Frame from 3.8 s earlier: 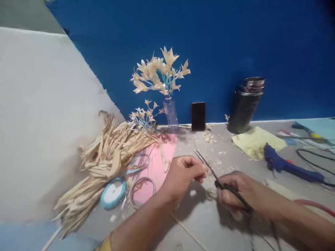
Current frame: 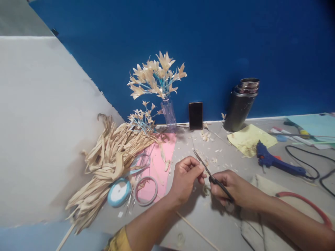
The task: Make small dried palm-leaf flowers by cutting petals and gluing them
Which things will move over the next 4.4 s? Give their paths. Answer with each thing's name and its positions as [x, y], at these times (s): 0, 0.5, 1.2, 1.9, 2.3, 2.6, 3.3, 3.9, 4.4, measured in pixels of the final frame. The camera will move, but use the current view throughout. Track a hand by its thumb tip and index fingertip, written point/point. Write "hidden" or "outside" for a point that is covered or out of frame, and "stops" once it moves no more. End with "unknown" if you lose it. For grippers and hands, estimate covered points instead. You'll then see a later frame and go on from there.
black-handled scissors: [210, 174] [211, 175] [225, 159] [227, 159] [239, 144] [242, 140] [211, 149] [225, 147] [226, 145]
small palm-leaf petal: [204, 167] [204, 168] [212, 176] [212, 174] [203, 153] hidden hidden hidden hidden
left hand: [205, 165]/[200, 169] [205, 166]/[200, 170] [211, 175]/[214, 177] [214, 174]/[209, 179] [205, 151]/[204, 155] unknown
right hand: [208, 192]/[221, 197] [207, 193]/[221, 197] [214, 175]/[213, 173] [215, 174]/[217, 169] [225, 152]/[226, 151] [230, 145]/[230, 148] [219, 169]/[219, 172] [218, 155]/[220, 153] [220, 155]/[221, 154]

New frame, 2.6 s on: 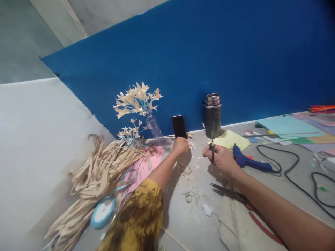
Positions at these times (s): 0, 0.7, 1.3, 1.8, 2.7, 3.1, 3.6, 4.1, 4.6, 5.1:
black-handled scissors: [212, 144] [187, 156] [200, 152] [200, 151] [198, 155] [197, 156] [193, 160] [196, 158] [198, 158] [200, 149]
right hand: [202, 150]/[204, 153] [195, 174]/[195, 177] [194, 160]/[198, 159] [196, 161]/[199, 160] [196, 166]/[197, 164] [194, 167]/[196, 166] [195, 172]/[194, 171] [194, 170]/[194, 167] [195, 167]/[195, 167] [192, 163]/[194, 160]

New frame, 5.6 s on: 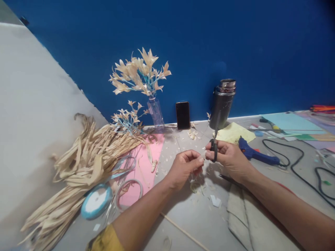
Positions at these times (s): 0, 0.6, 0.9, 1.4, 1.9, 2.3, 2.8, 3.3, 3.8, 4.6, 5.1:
black-handled scissors: [215, 139] [212, 137] [210, 141] [217, 139] [214, 141] [207, 143] [197, 156] stops
small palm-leaf petal: [203, 158] [200, 156] [198, 153] [207, 151] [204, 158] [197, 153] [188, 149] stops
left hand: [205, 158]/[200, 162] [201, 160]/[195, 162] [201, 156]/[195, 159] [200, 153]/[200, 161] [206, 159]/[203, 165] [200, 153]/[195, 157] [190, 146]/[186, 151] stops
right hand: [203, 154]/[206, 148] [209, 146]/[205, 149] [202, 154]/[203, 153] [205, 153]/[207, 148] [203, 155]/[205, 150] [200, 154]/[201, 158] [193, 165]/[198, 177] [191, 169]/[204, 180] [192, 169]/[206, 180] [191, 169]/[207, 178] [192, 170]/[208, 178]

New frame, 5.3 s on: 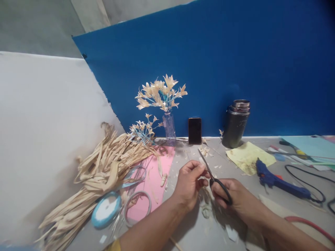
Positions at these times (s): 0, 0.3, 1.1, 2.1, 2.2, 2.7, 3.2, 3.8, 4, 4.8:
black-handled scissors: [211, 175] [216, 175] [217, 185] [218, 186] [218, 187] [230, 165] [239, 163] [216, 178] [214, 179] [213, 180]
small palm-leaf petal: [205, 167] [204, 166] [201, 170] [199, 166] [199, 166] [208, 173] [216, 173] [209, 172] [207, 171] [205, 171]
left hand: [207, 165]/[202, 170] [207, 166]/[201, 166] [202, 171]/[200, 170] [202, 166]/[196, 168] [201, 166]/[196, 168] [210, 172]/[203, 175] [212, 169]/[204, 168] [210, 171]/[205, 174] [207, 169]/[202, 173] [206, 169]/[202, 172]
right hand: [208, 183]/[223, 202] [213, 178]/[217, 199] [220, 202]/[228, 215] [226, 207]/[237, 213] [225, 207]/[238, 214] [218, 185]/[218, 179] [222, 176]/[224, 173] [210, 189]/[218, 200] [211, 189]/[221, 210] [211, 195]/[226, 211]

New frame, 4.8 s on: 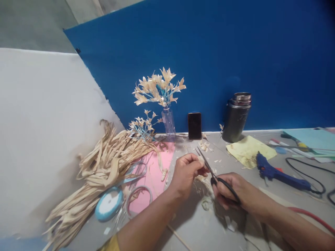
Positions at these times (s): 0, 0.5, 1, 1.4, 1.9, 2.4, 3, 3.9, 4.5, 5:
black-handled scissors: [212, 174] [226, 159] [237, 157] [215, 173] [214, 177] [214, 179] [215, 181] [217, 170] [236, 158] [232, 161]
small palm-leaf petal: [204, 165] [206, 167] [216, 169] [202, 162] [199, 161] [196, 160] [195, 162] [201, 166] [215, 171] [217, 175]
left hand: [205, 163]/[201, 166] [209, 168]/[203, 166] [219, 172]/[211, 170] [203, 162]/[198, 162] [201, 162]/[196, 162] [199, 162]/[194, 162] [199, 166]/[193, 166] [206, 168]/[199, 168] [205, 160]/[201, 166] [223, 176]/[215, 179]
right hand: [210, 188]/[225, 204] [213, 173]/[218, 177] [218, 167]/[222, 166] [213, 189]/[217, 195] [214, 196]/[226, 200] [214, 197]/[227, 202] [219, 200]/[231, 205] [212, 187]/[222, 190] [217, 174]/[221, 170] [217, 178]/[220, 172]

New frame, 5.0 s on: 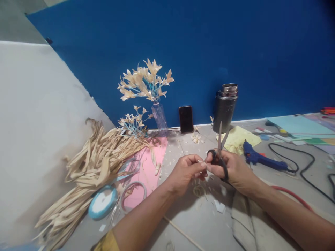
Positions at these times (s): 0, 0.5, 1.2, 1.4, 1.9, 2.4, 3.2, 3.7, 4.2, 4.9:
black-handled scissors: [219, 151] [221, 152] [222, 155] [224, 150] [236, 135] [214, 147] [209, 154] [209, 157] [205, 165] [201, 168]
small palm-leaf petal: [205, 165] [209, 170] [209, 174] [208, 169] [198, 138] hidden hidden hidden hidden hidden
dried palm-leaf strip: [153, 157] [153, 157] [153, 157] [153, 157] [153, 157] [153, 157] [153, 157] [150, 152] [165, 156] [187, 150]
left hand: [210, 165]/[203, 169] [209, 169]/[207, 171] [207, 170]/[206, 175] [204, 163]/[207, 168] [198, 135]/[197, 136] [198, 181]/[198, 188] [155, 181]/[161, 183] [150, 161]/[148, 163] [168, 171]/[165, 166] [202, 163]/[205, 168]
right hand: [205, 168]/[208, 162] [207, 173]/[213, 166] [209, 177]/[214, 169] [210, 173]/[214, 166] [223, 135]/[224, 142] [209, 153]/[218, 158] [210, 162]/[218, 165] [210, 165]/[217, 167] [209, 172]/[213, 172] [206, 175]/[200, 175]

